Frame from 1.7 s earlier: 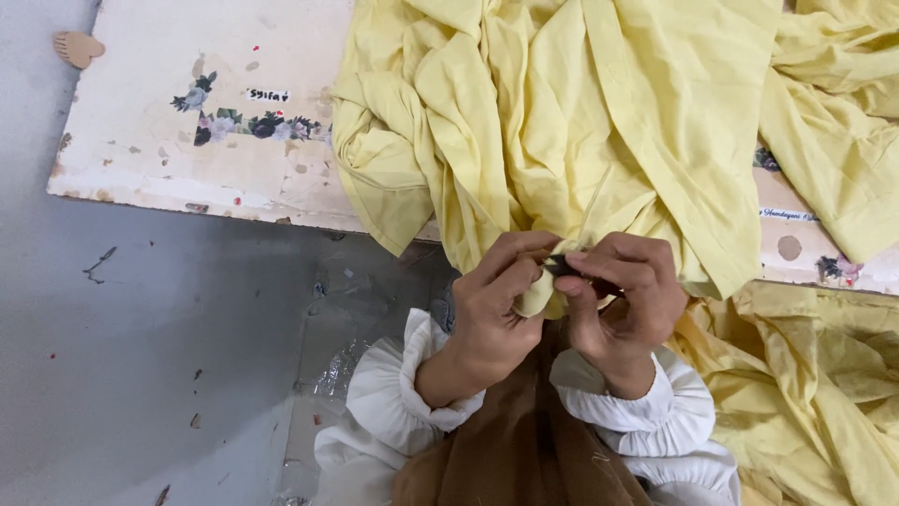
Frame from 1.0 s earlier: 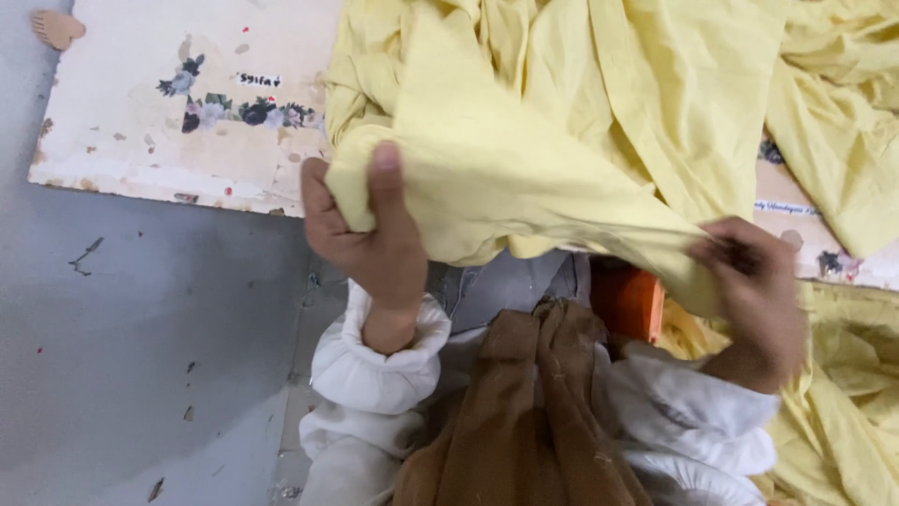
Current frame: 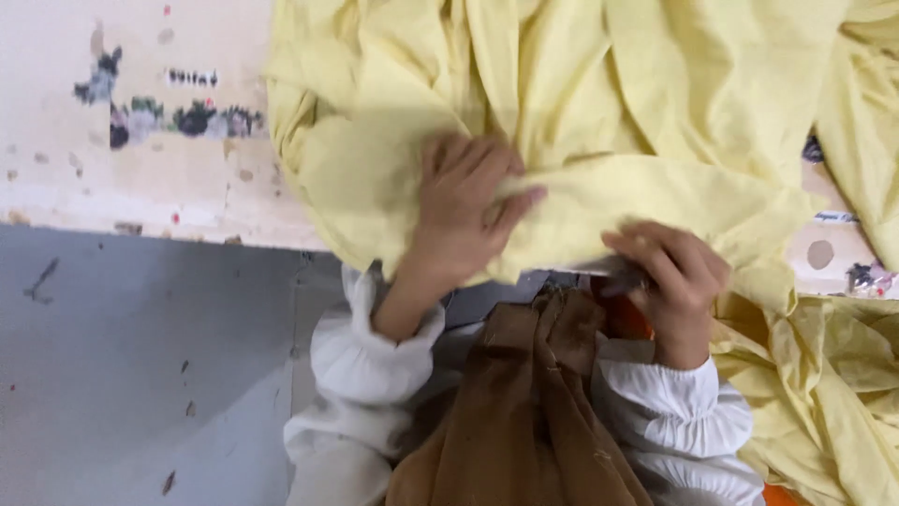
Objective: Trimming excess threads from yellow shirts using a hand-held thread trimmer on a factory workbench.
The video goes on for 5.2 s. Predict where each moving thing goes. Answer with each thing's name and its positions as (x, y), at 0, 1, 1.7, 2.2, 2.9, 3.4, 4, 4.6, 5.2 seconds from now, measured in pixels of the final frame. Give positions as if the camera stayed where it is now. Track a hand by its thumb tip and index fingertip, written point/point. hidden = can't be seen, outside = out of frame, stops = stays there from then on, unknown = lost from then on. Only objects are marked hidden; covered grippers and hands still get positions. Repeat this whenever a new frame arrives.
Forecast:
yellow shirt: (541, 126) (530, 157) (527, 198) (522, 204) (524, 174) (545, 173) (564, 182) (558, 192) (565, 178)
black thread trimmer: (618, 273) (651, 310) (657, 418) (592, 351) (584, 431) (689, 357) (644, 425) (621, 381) (687, 365)
left hand: (540, 186)/(513, 181) (499, 323)/(472, 313) (562, 355)/(562, 316) (555, 354)/(554, 334) (544, 279)/(552, 252) (573, 341)/(560, 336) (575, 394)/(556, 394) (581, 406)/(563, 412) (581, 410)/(570, 395)
right hand: (602, 251)/(613, 235) (610, 292)/(607, 310) (611, 387)/(615, 377) (586, 357)/(602, 342) (546, 441)/(540, 383) (638, 309)/(634, 315) (600, 365)/(610, 351) (606, 388)/(618, 361) (599, 382)/(620, 320)

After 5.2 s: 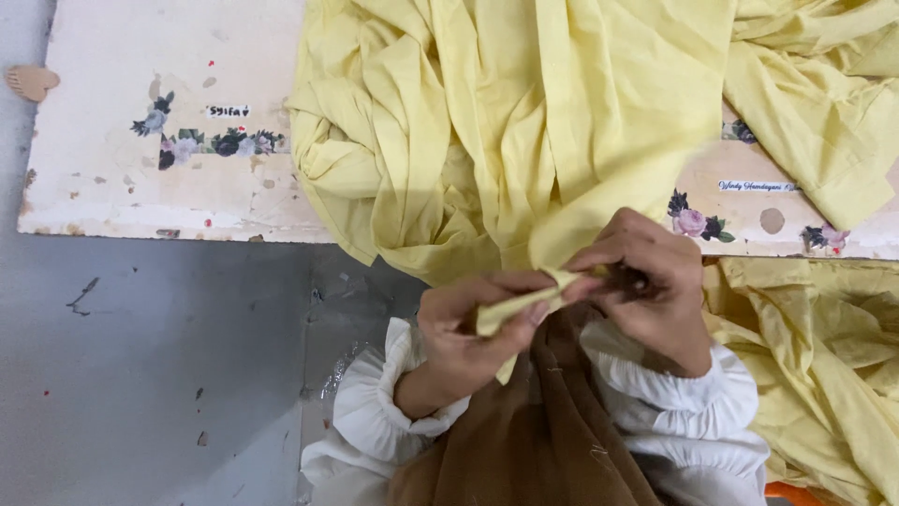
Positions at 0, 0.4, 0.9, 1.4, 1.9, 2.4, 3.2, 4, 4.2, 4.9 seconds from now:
yellow shirt: (513, 134) (502, 100) (454, 49) outside (359, 27) (385, 70) (519, 136) outside (628, 49) (554, 98)
black thread trimmer: (629, 278) (609, 220) (844, 117) (885, 50) (605, 380) (621, 133) hidden hidden hidden (693, 144)
left hand: (545, 320)/(535, 308) (441, 213)/(437, 155) outside outside outside (349, 205)/(310, 128) (352, 141)/(377, 112) (174, 5)/outside (207, 130)/(198, 41) (423, 145)/(413, 102)
right hand: (560, 301)/(575, 253) (553, 257)/(569, 200) (740, 152)/(742, 106) (804, 27)/outside (629, 371)/(566, 362) (614, 143)/(609, 131) unknown

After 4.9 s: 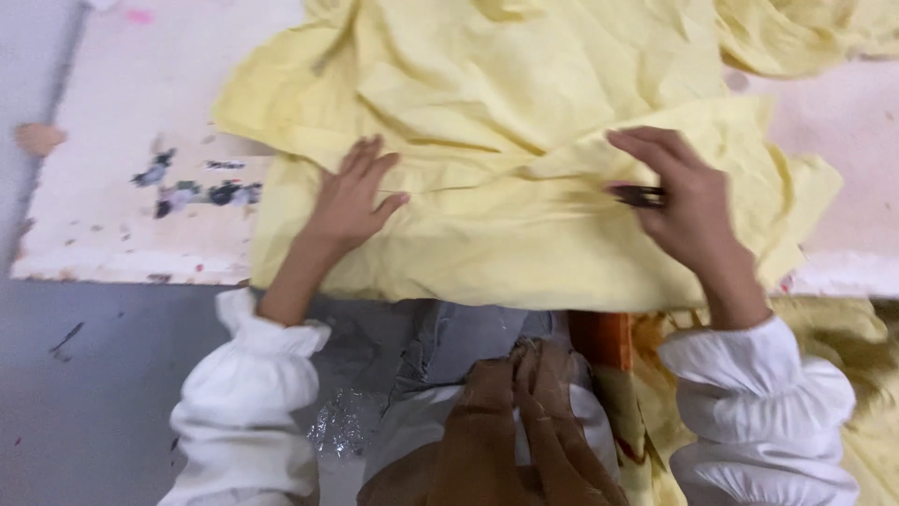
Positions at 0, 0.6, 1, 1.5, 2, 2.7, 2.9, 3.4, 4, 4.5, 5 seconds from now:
yellow shirt: (520, 155) (518, 139) (517, 131) (514, 121) (496, 127) (500, 144) (483, 151) (510, 157) (512, 175) (514, 68) (470, 134)
black thread trimmer: (639, 195) (793, 157) (747, 157) (694, 190) (522, 259) (576, 214) (709, 206) (890, 223) outside (825, 262) (689, 349)
left hand: (404, 195)/(395, 156) (342, 153)/(330, 141) (335, 166)/(341, 129) (409, 221)/(405, 212) (439, 260)/(433, 223) (308, 179)/(302, 194) (193, 108)/(127, 94) (160, 36)/(126, 55) (221, 15)/outside (185, 135)/(172, 76) (669, 270)/(673, 273)
right hand: (621, 183)/(612, 138) (745, 147)/(746, 150) (714, 141)/(712, 151) (646, 176)/(667, 121) (508, 265)/(508, 240) (533, 235)/(542, 227) (670, 223)/(665, 193) (820, 227)/(828, 223) outside (822, 204)/(832, 214) (683, 299)/(667, 308)

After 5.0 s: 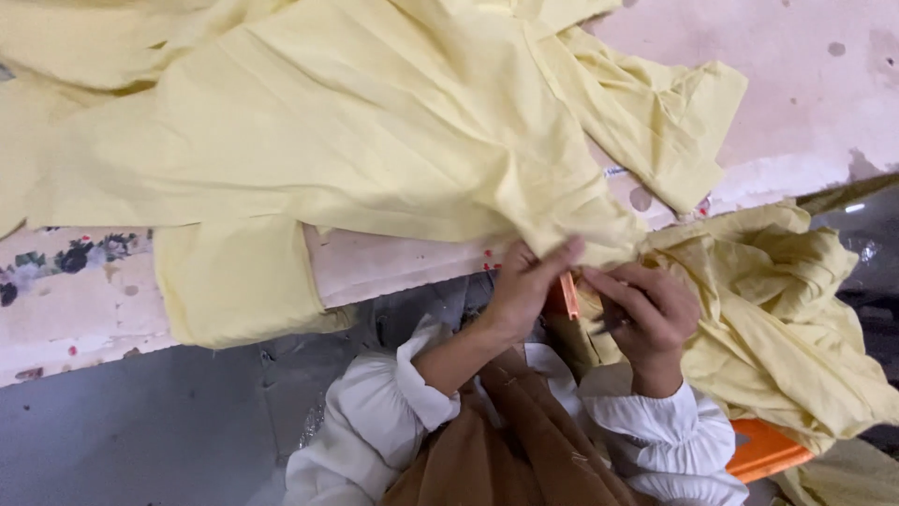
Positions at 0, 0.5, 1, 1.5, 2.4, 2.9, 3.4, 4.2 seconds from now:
yellow shirt: (330, 134) (336, 130) (325, 134) (321, 136) (309, 141) (310, 138) (389, 143) (363, 160)
black thread trimmer: (615, 318) (652, 308) (672, 320) (658, 277) (667, 310) (651, 315) (796, 314) (595, 169)
left hand: (581, 239)/(588, 238) (589, 263)/(582, 242) (618, 302)/(630, 240) (601, 292)/(589, 295) (557, 293)/(570, 329) (554, 302)/(574, 332) (490, 252)/(484, 201) (319, 228)/(303, 216)
right hand: (602, 265)/(588, 279) (616, 279)/(617, 284) (621, 293)/(631, 302) (641, 281)/(664, 256) (671, 345)/(666, 293) (644, 317)/(647, 303) (848, 284)/(834, 320) (578, 166)/(583, 132)

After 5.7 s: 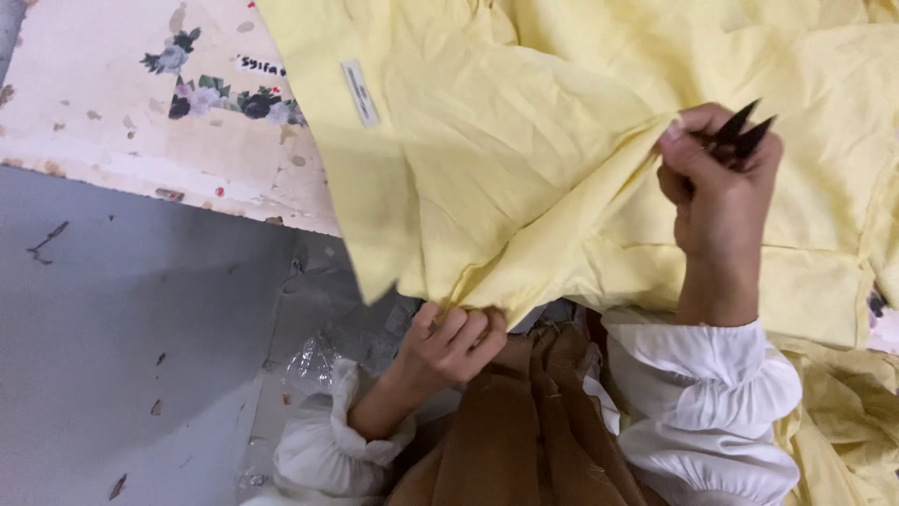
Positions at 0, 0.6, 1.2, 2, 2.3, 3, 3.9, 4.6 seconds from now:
yellow shirt: (548, 148) (581, 149) (597, 190) (578, 208) (569, 209) (570, 208) (608, 197) (610, 194)
black thread trimmer: (736, 138) (746, 174) (725, 336) (556, 351) (549, 342) (558, 336) (788, 293) (594, 349)
left hand: (504, 307)/(497, 313) (591, 271)/(576, 262) (549, 295)/(553, 287) (519, 324)/(515, 338) (524, 333)/(511, 352) (536, 350)/(521, 364) (434, 273)/(428, 260) (473, 223)/(482, 234)
right hand: (654, 136)/(655, 147) (658, 144)/(667, 154) (693, 321)/(711, 307) (547, 356)/(566, 347) (543, 340)/(554, 343) (558, 337)/(568, 337) (781, 241)/(782, 246) (582, 344)/(574, 331)

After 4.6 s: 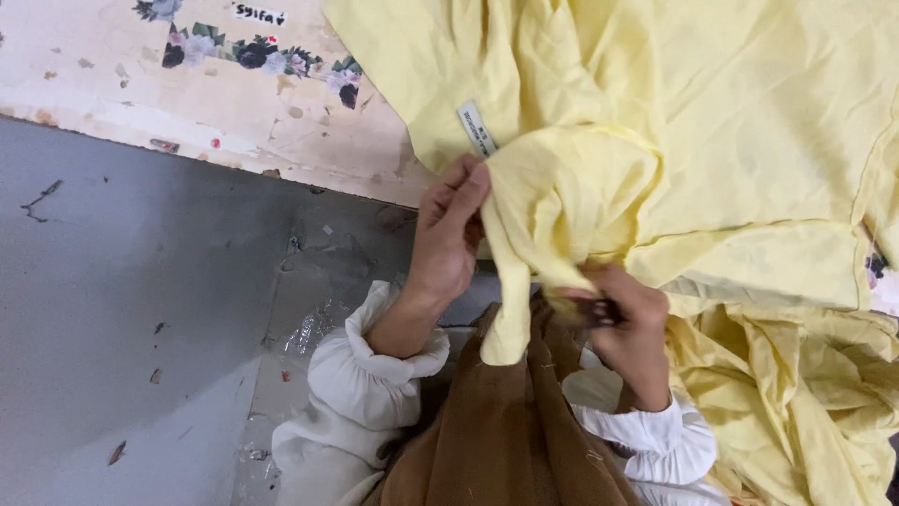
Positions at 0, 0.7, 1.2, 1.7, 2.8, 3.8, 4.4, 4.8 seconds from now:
yellow shirt: (618, 148) (555, 142) (558, 144) (551, 146) (503, 103) (549, 114) (552, 85) (563, 130)
black thread trimmer: (596, 311) (646, 345) (869, 373) (786, 393) (739, 305) (871, 398) (838, 260) outside
left hand: (478, 175)/(486, 188) (225, 124)/(153, 109) (429, 140)/(402, 95) (415, 134)/(386, 107) (687, 214)/(727, 184) (729, 11)/(730, 42) (817, 224)/(796, 207) (732, 55)/(699, 60)
right hand: (584, 307)/(576, 292) (614, 328)/(606, 321) (854, 328)/(827, 322) (758, 377)/(772, 359) (702, 271)/(711, 262) (856, 334)/(862, 335) (801, 218)/(861, 158) (854, 234)/(850, 240)

